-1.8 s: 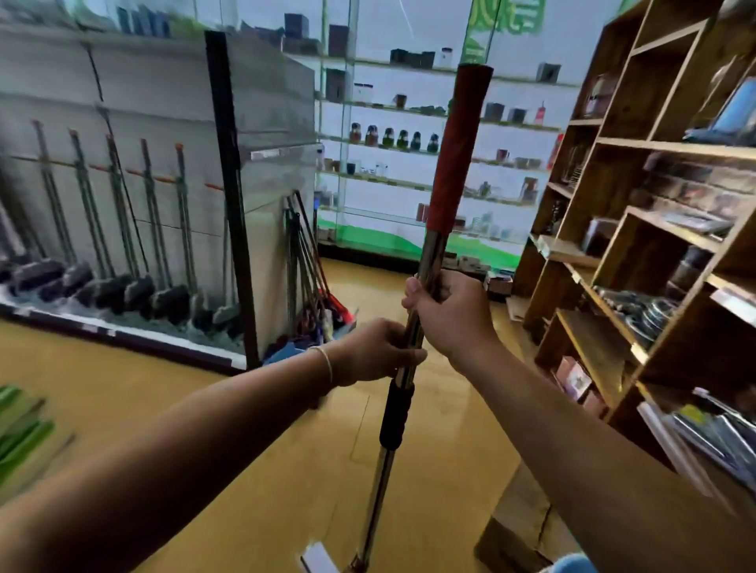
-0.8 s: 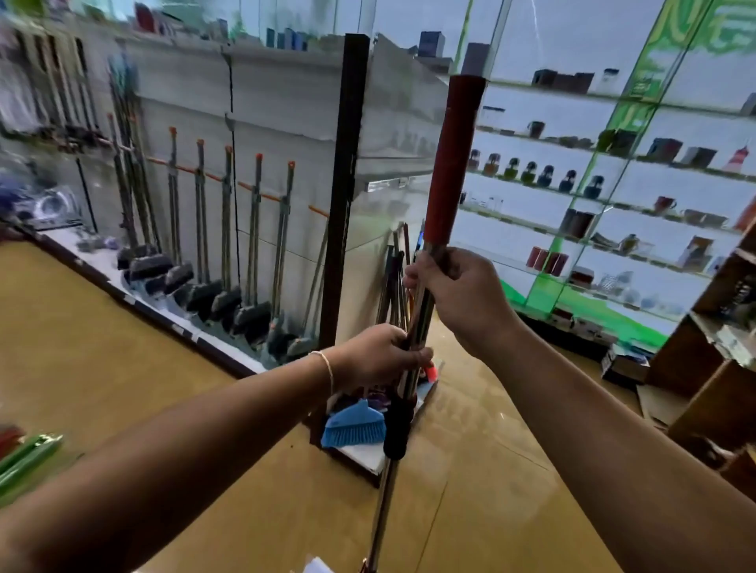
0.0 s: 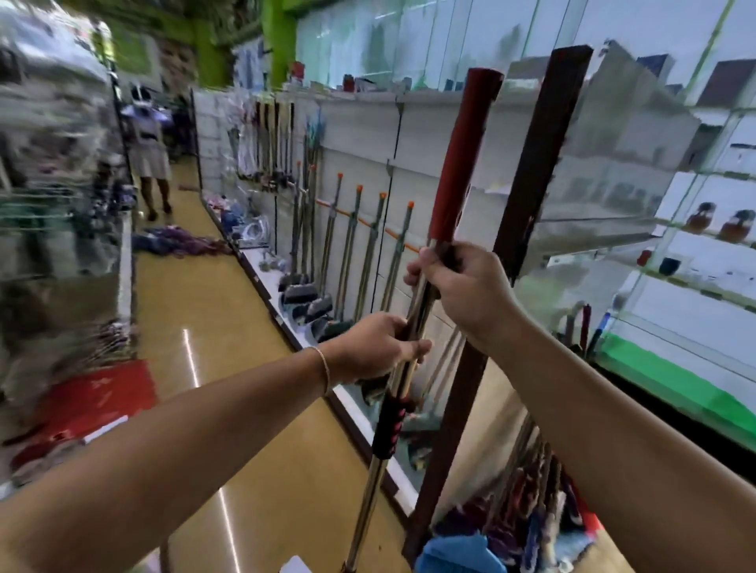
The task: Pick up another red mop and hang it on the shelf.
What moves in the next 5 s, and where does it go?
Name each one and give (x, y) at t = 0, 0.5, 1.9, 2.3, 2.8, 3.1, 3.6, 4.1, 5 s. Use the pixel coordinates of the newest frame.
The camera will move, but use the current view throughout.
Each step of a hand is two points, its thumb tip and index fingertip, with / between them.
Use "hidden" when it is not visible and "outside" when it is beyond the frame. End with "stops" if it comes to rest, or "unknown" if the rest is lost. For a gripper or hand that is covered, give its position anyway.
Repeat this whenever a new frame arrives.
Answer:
red-handled mop with red-striped black grip: (389, 425) (351, 341) (247, 231) (213, 224) (177, 216) (175, 213) (180, 208) (151, 192) (55, 163)
left hand: (430, 342)/(423, 353) (368, 282)/(362, 290) (247, 185)/(245, 190) (203, 178)/(203, 182) (164, 166)/(159, 178) (143, 165)/(147, 172) (132, 161)/(131, 171) (95, 138)/(93, 150) outside
right hand: (423, 250)/(414, 261) (353, 214)/(350, 218) (229, 142)/(228, 144) (181, 136)/(179, 140) (129, 122)/(129, 132) (115, 116)/(116, 129) (110, 108)/(108, 120) (75, 71)/(78, 83) outside

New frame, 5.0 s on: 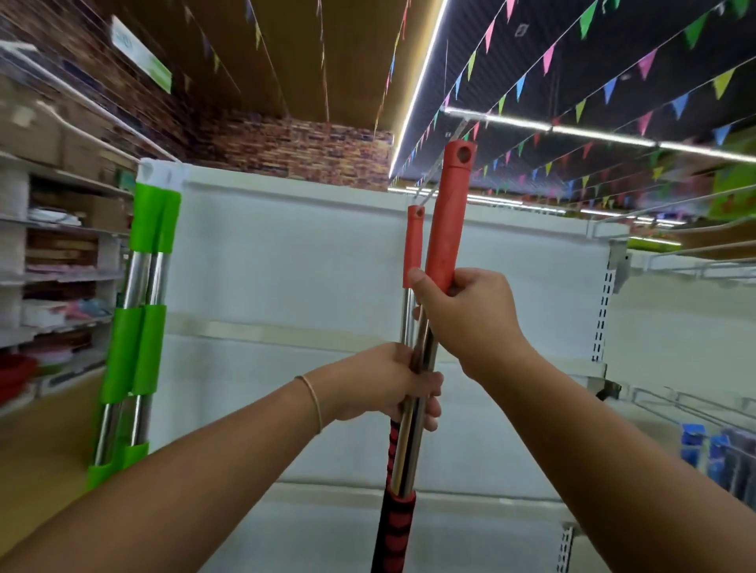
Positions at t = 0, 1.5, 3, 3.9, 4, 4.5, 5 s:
red-handled mop with red-striped black grip: (395, 532) (387, 453) (383, 458) hidden hidden hidden hidden
left hand: (440, 381)/(436, 392) (408, 343)/(400, 361) (351, 431)/(339, 406) outside outside outside unknown
right hand: (412, 266)/(420, 295) (394, 281)/(407, 299) (393, 383)/(398, 390) (65, 489)/(75, 484) outside outside outside

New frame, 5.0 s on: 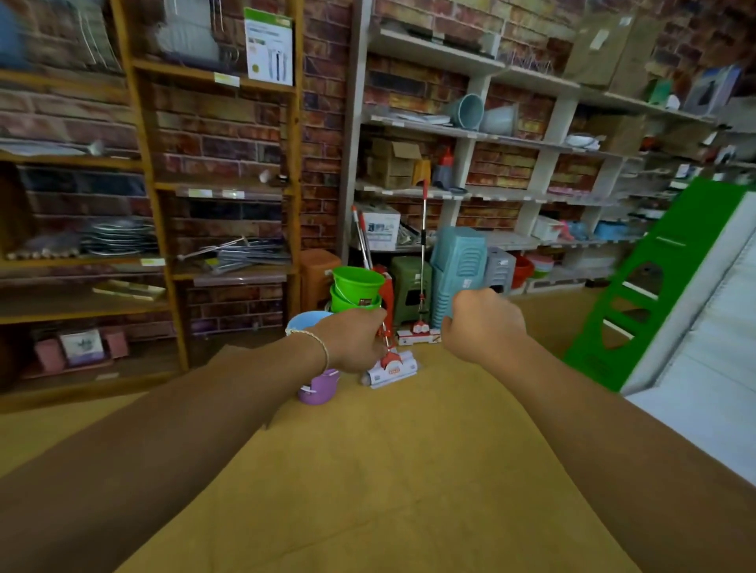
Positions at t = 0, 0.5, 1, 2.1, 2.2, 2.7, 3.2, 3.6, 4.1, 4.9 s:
left hand: (381, 345)/(376, 324) (406, 258)/(400, 239) (421, 243)/(417, 228) (438, 214)/(438, 207) (441, 210)/(440, 204) (453, 204)/(452, 199) (457, 204)/(455, 203) (455, 198)/(453, 197) (447, 202)/(444, 202) (435, 208)/(431, 210)
right hand: (449, 317)/(458, 318) (453, 237)/(463, 239) (453, 231)/(458, 230) (461, 205)/(466, 204) (464, 203)/(469, 202) (474, 198)/(479, 198) (476, 197)/(480, 197) (472, 191)/(476, 192) (465, 195)/(467, 195) (455, 200)/(453, 199)

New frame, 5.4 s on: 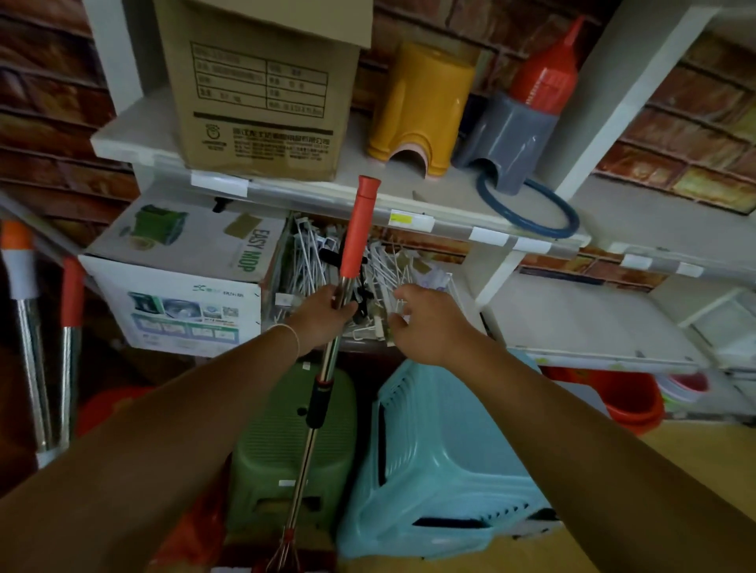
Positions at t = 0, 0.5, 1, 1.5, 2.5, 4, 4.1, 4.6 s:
red-handled mop with black grip: (319, 403) (309, 448) (325, 539) outside hidden hidden hidden hidden
left hand: (357, 302)/(348, 307) (359, 346)/(350, 352) (367, 424)/(367, 435) outside unknown
right hand: (391, 315)/(394, 302) (338, 256)/(346, 255) (350, 348)/(347, 338) outside unknown

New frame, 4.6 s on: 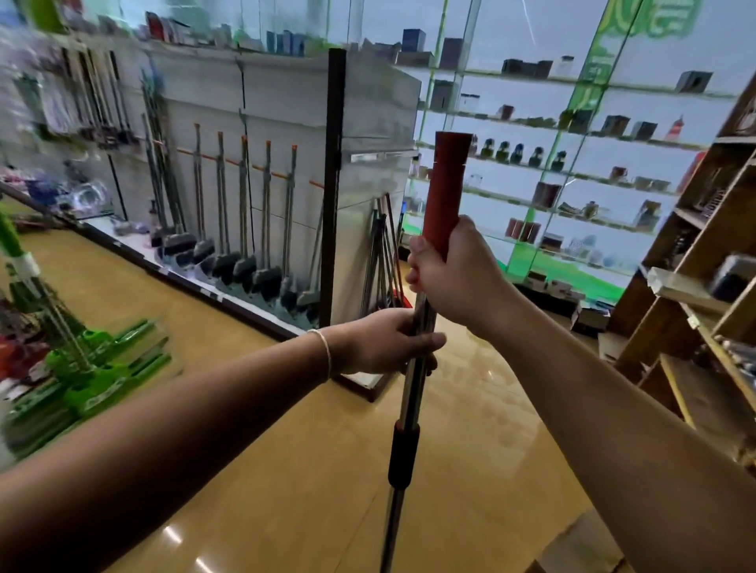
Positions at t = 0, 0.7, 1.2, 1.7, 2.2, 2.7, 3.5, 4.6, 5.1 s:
red-handled mop with black grip: (403, 455) (332, 279) (309, 242) (296, 208) (265, 193) (233, 176) (176, 159) (48, 133) (12, 114)
left hand: (443, 336)/(437, 344) (363, 224)/(360, 235) (326, 199)/(326, 206) (299, 175)/(299, 181) (266, 165)/(265, 172) (233, 151)/(230, 158) (156, 134)/(156, 139) (0, 96)/outside outside
right hand: (405, 233)/(419, 230) (338, 162)/(343, 162) (307, 154)/(310, 151) (280, 137)/(281, 133) (245, 134)/(247, 130) (213, 120)/(214, 117) (135, 101)/(136, 98) outside outside

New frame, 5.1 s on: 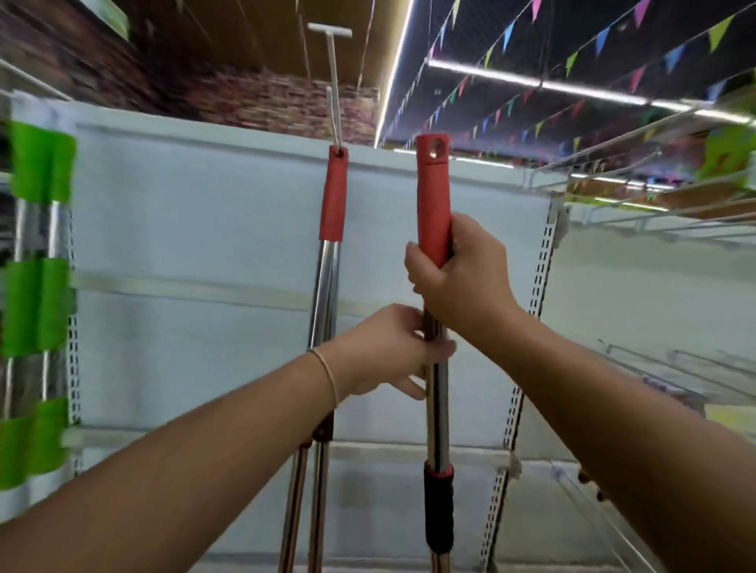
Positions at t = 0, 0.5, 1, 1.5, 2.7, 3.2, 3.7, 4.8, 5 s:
red-handled mop with black grip: (438, 508) (360, 437) (328, 406) (328, 397) (325, 392) (321, 389) (311, 383) (320, 425) (320, 425)
left hand: (453, 343)/(448, 341) (382, 289)/(381, 289) (357, 283)/(356, 283) (365, 279)/(357, 284) (356, 289)/(353, 293) (351, 276)/(345, 289) (348, 275)/(332, 297) (265, 404)/(267, 394) (184, 440)/(184, 429)
right hand: (408, 239)/(424, 243) (338, 184)/(353, 191) (317, 182)/(333, 183) (321, 184)/(339, 189) (324, 203)/(337, 210) (330, 209)/(339, 209) (327, 205)/(343, 214) (319, 366)/(313, 370) (281, 379)/(274, 388)

